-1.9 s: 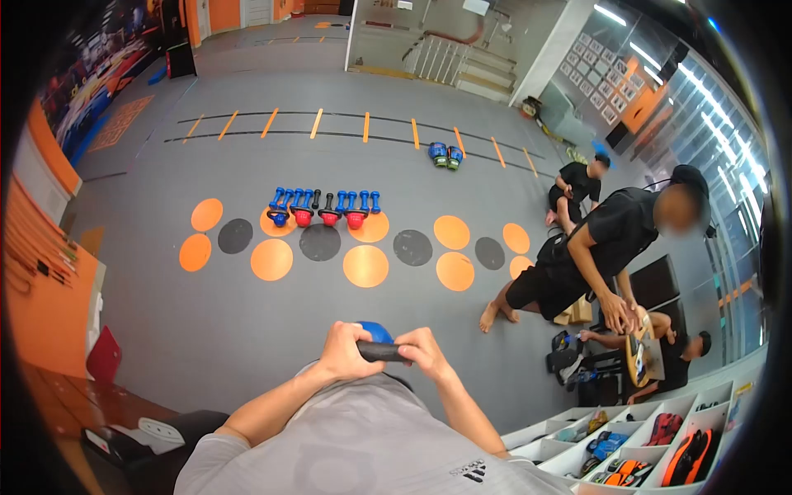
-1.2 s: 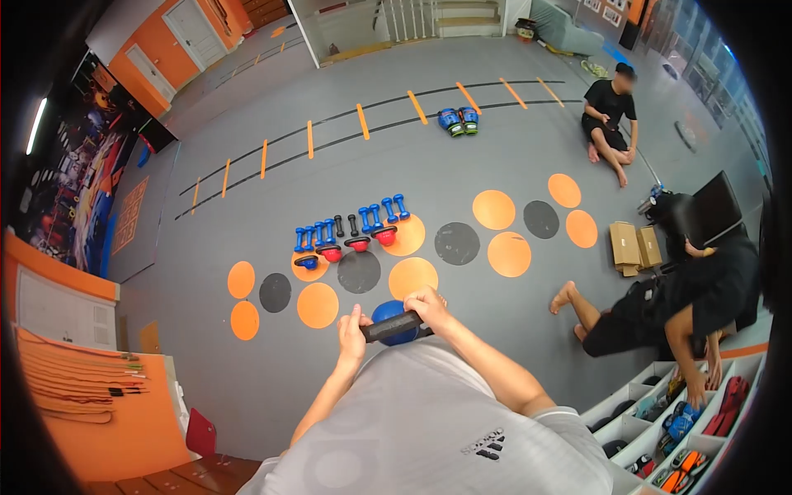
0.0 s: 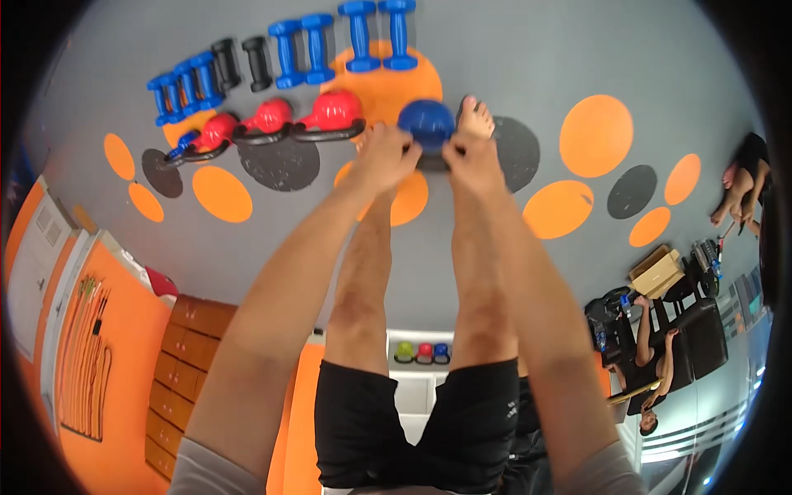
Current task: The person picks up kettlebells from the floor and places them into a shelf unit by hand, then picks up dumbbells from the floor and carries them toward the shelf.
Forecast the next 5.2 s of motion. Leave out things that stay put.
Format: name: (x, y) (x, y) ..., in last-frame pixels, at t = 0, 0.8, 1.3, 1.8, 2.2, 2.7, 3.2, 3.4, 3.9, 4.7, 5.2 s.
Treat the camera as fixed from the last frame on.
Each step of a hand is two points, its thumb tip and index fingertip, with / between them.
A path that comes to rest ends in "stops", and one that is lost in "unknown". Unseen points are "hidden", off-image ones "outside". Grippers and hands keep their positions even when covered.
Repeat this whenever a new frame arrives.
large blue kettlebell: (426, 130) (425, 98) stops
left hand: (417, 148)/(406, 150) (285, 479)/(289, 468) unknown
right hand: (446, 147)/(448, 151) outside unknown

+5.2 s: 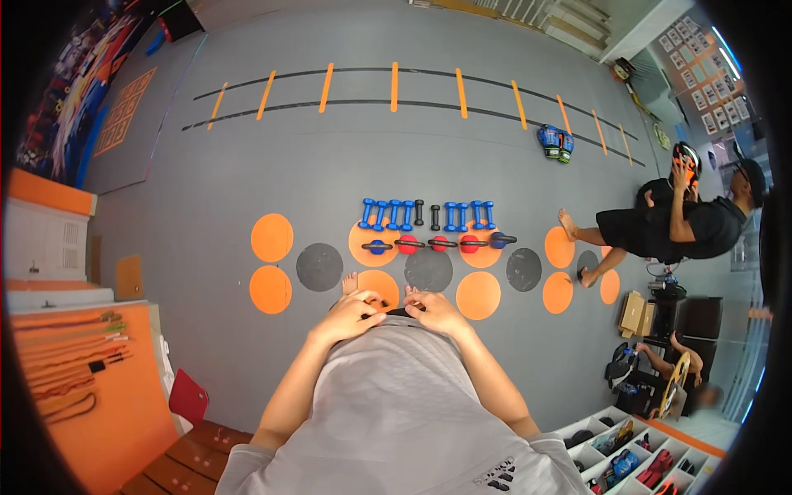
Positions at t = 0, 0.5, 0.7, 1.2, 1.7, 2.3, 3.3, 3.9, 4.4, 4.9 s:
left hand: (381, 318)/(380, 318) (293, 273)/(286, 275) (286, 280)/(280, 281) (298, 275)/(297, 274) (352, 260)/(350, 256) (405, 273)/(402, 269) (435, 240)/(431, 240) (361, 193)/(360, 196) (376, 237)/(373, 235) (375, 250)/(374, 244)
right hand: (409, 309)/(407, 304) (365, 281)/(367, 276) (359, 288)/(361, 283) (371, 284)/(371, 281) (427, 250)/(424, 248) (477, 259)/(471, 256) (482, 240)/(476, 238) (428, 195)/(425, 199) (392, 235)/(392, 238) (379, 247)/(383, 241)

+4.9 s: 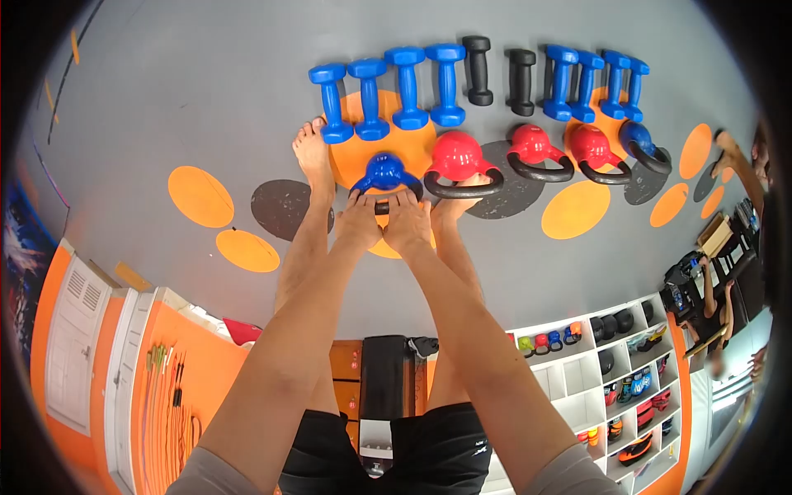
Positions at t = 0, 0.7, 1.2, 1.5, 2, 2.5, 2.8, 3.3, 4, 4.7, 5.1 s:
small blue kettlebell: (386, 178) hidden hidden outside outside outside outside outside (565, 471) (575, 358) (576, 343)

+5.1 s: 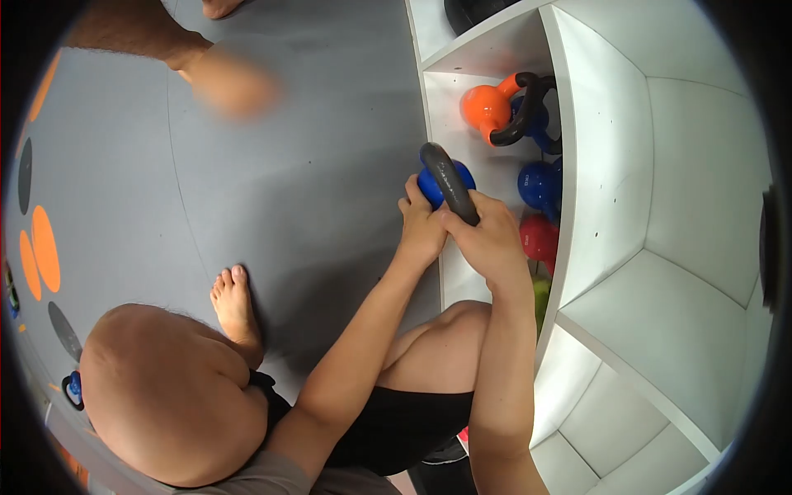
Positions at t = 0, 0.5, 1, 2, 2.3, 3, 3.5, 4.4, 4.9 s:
small blue kettlebell: (447, 183) (511, 187) (513, 174) (503, 186) stops
left hand: (454, 192)/(413, 173) (503, 205)/(481, 172) (510, 191)/(481, 157) (485, 209)/(476, 198) (420, 231)/(386, 214) unknown
right hand: (450, 212)/(456, 213) (504, 203)/(503, 207) (518, 186)/(522, 188) (480, 219)/(498, 187) (458, 269)/(469, 228) unknown

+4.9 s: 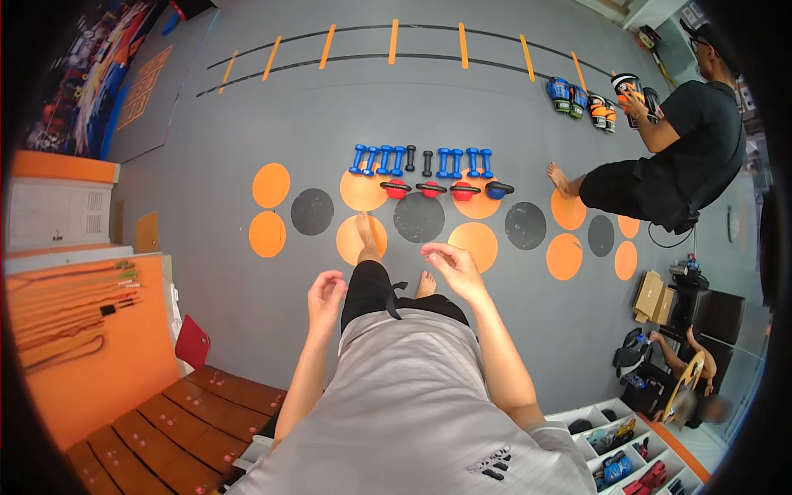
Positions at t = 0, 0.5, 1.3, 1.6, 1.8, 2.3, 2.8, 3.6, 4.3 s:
red kettlebell: (396, 188) (396, 188) (396, 188) (391, 137) (398, 132) (393, 261) (457, 434) (512, 479) (497, 432)
left hand: (342, 282)/(342, 275) (379, 175)/(379, 175) (387, 182)/(389, 180) (372, 106)/(370, 102) (359, 50)/(356, 88) (397, 257)/(377, 239) (484, 475)/(477, 445) (523, 493)/(527, 485) (503, 434)/(505, 431)
right hand: (431, 257)/(424, 249) (414, 175)/(414, 177) (399, 185)/(401, 183) (416, 97)/(413, 113) (432, 61)/(422, 100) (409, 362)/(380, 333) outside/(446, 472) outside/(502, 492) (496, 441)/(493, 439)

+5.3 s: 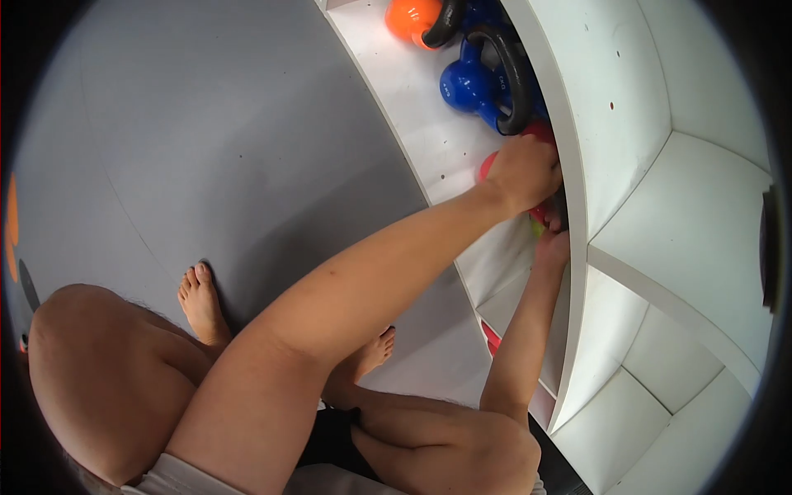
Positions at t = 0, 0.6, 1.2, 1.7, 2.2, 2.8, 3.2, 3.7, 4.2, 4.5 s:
left hand: (557, 172)/(546, 177) (559, 221)/(567, 194) (560, 228)/(573, 201) unknown
right hand: (586, 212)/(575, 199) (579, 213)/(570, 192) (525, 270)/(527, 257) outside unknown

